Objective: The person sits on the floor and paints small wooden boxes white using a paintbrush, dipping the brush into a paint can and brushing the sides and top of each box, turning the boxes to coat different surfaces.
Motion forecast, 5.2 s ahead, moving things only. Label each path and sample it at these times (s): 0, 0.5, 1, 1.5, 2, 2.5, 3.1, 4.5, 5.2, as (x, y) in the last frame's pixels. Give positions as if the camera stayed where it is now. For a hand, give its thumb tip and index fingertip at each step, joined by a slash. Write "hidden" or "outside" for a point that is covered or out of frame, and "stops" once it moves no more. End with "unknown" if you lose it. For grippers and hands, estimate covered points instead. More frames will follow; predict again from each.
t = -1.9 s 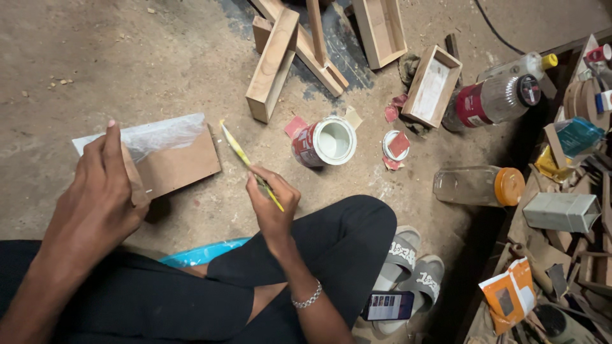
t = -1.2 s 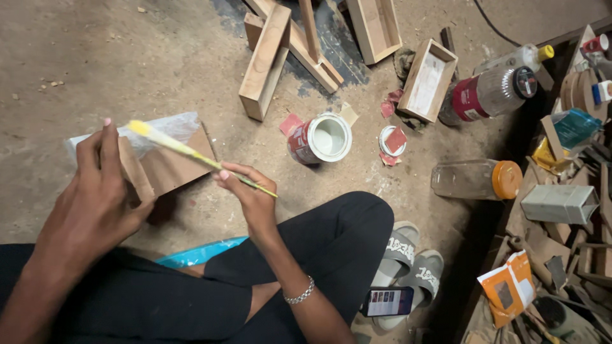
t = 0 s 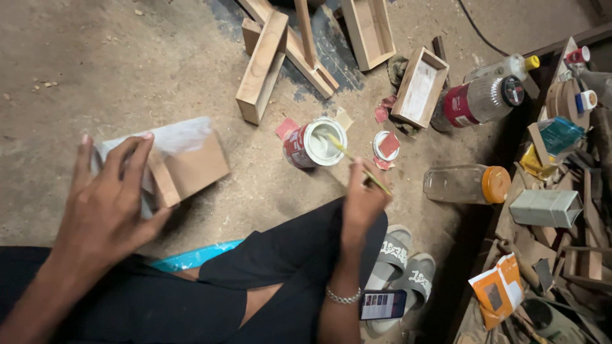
yellow paintbrush: (354, 161) (382, 174) (269, 182) (277, 183) (272, 176) (260, 183) (232, 186) (263, 174) (254, 173)
wooden panel with upright block, painted white: (164, 167) (192, 168) (203, 166) (195, 167) (194, 168) (196, 165) (195, 162) (179, 153) (159, 149)
left hand: (167, 210)/(144, 137) (197, 210)/(166, 145) (201, 203)/(173, 147) (187, 206)/(159, 147) (187, 206)/(161, 147) (167, 198)/(160, 141) (159, 198)/(159, 138) (155, 193)/(136, 129) (135, 189)/(116, 123)
right hand: (359, 161)/(360, 160) (396, 172)/(390, 174) (283, 182)/(286, 179) (286, 183)/(289, 180) (283, 180)/(285, 175) (264, 191)/(264, 181) (241, 195)/(243, 184) (262, 183)/(265, 172) (251, 185)/(253, 173)

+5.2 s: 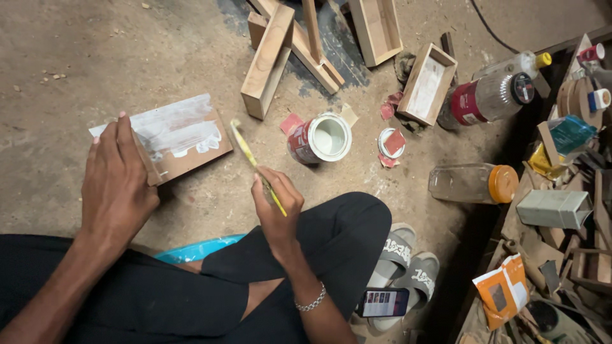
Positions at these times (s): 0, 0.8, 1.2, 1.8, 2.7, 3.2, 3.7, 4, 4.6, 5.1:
yellow paintbrush: (258, 168) (234, 165) (201, 182) (229, 170) (251, 156) (249, 157) (198, 179) (251, 162) (236, 171) (234, 169)
wooden panel with upright block, painted white: (164, 142) (153, 147) stops
left hand: (141, 181)/(122, 116) (128, 185)/(115, 113) (122, 181)/(119, 114) (122, 182)/(121, 114) (123, 183)/(113, 114) (126, 185)/(115, 115) stops
right hand: (255, 180)/(257, 168) (244, 177)/(246, 166) (217, 193)/(218, 181) (237, 181)/(239, 170) (256, 167)/(261, 158) (251, 170)/(255, 159) (212, 193)/(211, 179) (252, 175)/(254, 164) (241, 184)/(242, 171) (239, 182)/(242, 170)

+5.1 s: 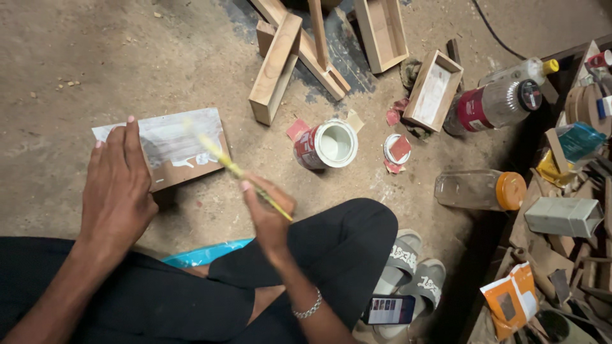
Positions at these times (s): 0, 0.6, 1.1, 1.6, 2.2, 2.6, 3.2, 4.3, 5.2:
yellow paintbrush: (240, 174) (208, 176) (219, 182) (240, 186) (221, 182) (235, 173) (222, 187) (255, 178) (261, 172)
left hand: (137, 188)/(129, 120) (143, 195)/(133, 125) (141, 191)/(131, 124) (136, 190)/(128, 122) (139, 193)/(123, 122) (140, 194)/(124, 120) (139, 194)/(126, 120) (139, 194)/(123, 122) (141, 194)/(117, 121)
right hand: (246, 187)/(248, 175) (216, 190)/(217, 176) (229, 199)/(232, 186) (243, 197)/(244, 185) (231, 200)/(227, 187) (240, 191)/(238, 178) (237, 198)/(236, 187) (253, 190)/(255, 179) (281, 170)/(271, 170)

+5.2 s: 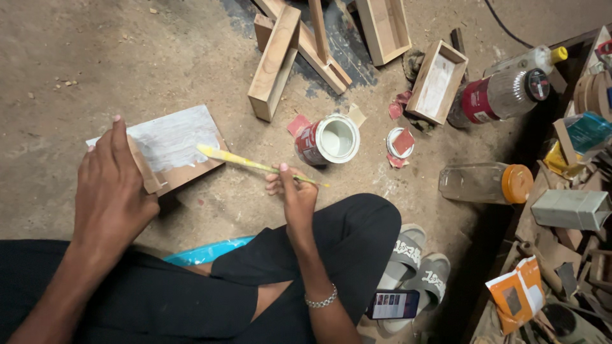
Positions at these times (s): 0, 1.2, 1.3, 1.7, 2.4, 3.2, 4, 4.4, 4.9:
yellow paintbrush: (263, 168) (270, 163) (260, 168) (263, 166) (258, 165) (223, 195) (363, 184) (360, 156) (385, 172)
wooden panel with upright block, painted white: (161, 155) (162, 154) (162, 153) (163, 154) (162, 154) (162, 152) (163, 152) (174, 150) (186, 154)
left hand: (143, 194)/(116, 120) (141, 194)/(119, 119) (140, 191)/(119, 117) (142, 191)/(119, 118) (144, 194)/(119, 118) (139, 192)/(121, 118) (146, 192)/(128, 119) (171, 199)/(140, 127) (183, 199)/(153, 128)
right hand: (282, 167)/(273, 166) (275, 168)/(272, 162) (270, 170)/(267, 165) (270, 170)/(268, 164) (261, 171)/(261, 165) (238, 196)/(233, 192) (380, 196)/(367, 192) (358, 145)/(357, 152) (399, 170)/(391, 174)

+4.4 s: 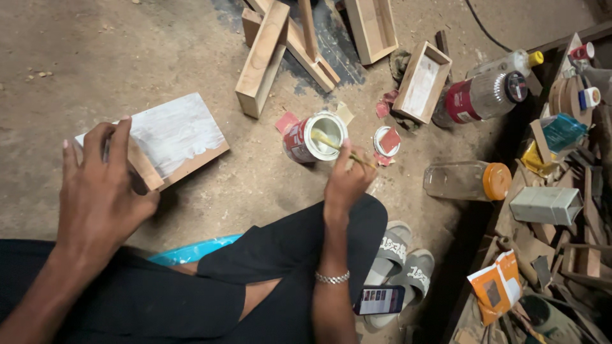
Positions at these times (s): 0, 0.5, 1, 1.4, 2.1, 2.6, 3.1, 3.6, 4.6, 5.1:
yellow paintbrush: (348, 154) (373, 170) (297, 174) (269, 185) (227, 204) (243, 196) (235, 204) (261, 191) (229, 187) (271, 187)
wooden panel with upright block, painted white: (158, 146) (171, 150) (190, 159) (188, 158) (186, 158) (187, 158) (188, 159) stops
left hand: (155, 196)/(122, 121) (168, 196)/(137, 123) (179, 199)/(159, 133) (158, 192)/(152, 130) (157, 193)/(146, 131) (160, 191)/(145, 132) (135, 188)/(121, 127) (142, 192)/(136, 130) (162, 207)/(152, 134) (168, 206)/(155, 132)
right hand: (346, 143)/(345, 150) (386, 167)/(378, 171) (324, 174)/(312, 173) (269, 186)/(269, 188) (224, 202)/(229, 201) (239, 194)/(247, 198) (233, 201)/(237, 205) (263, 190)/(267, 194) (237, 192)/(236, 185) (280, 185)/(276, 184)

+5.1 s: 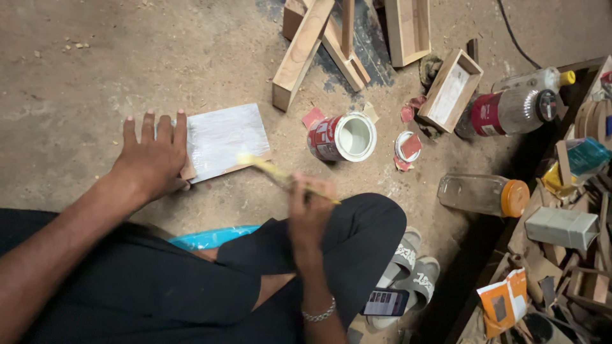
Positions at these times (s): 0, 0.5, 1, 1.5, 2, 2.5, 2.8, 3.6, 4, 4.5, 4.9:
yellow paintbrush: (290, 181) (295, 183) (309, 182) (293, 173) (297, 170) (279, 176) (310, 173) (256, 177) (283, 177) (239, 179) (227, 180)
wooden panel with upright block, painted white: (212, 144) (211, 145) (213, 145) (198, 127) stops
left hand: (184, 189)/(179, 114) (188, 182)/(181, 112) (195, 181)/(184, 111) (171, 154)/(161, 95) (178, 168)/(163, 90) (179, 166)/(153, 86) (176, 159)/(155, 88) (177, 166)/(152, 89) (156, 151)/(144, 87) (152, 159)/(143, 104) (153, 161)/(145, 110)
right hand: (299, 180)/(295, 179) (299, 181)/(298, 180) (315, 178)/(313, 180) (306, 181)/(303, 172) (308, 177)/(304, 171) (291, 183)/(289, 174) (310, 179)/(311, 168) (268, 185)/(269, 174) (287, 184)/(288, 173) (247, 189)/(246, 177) (238, 190)/(238, 179)

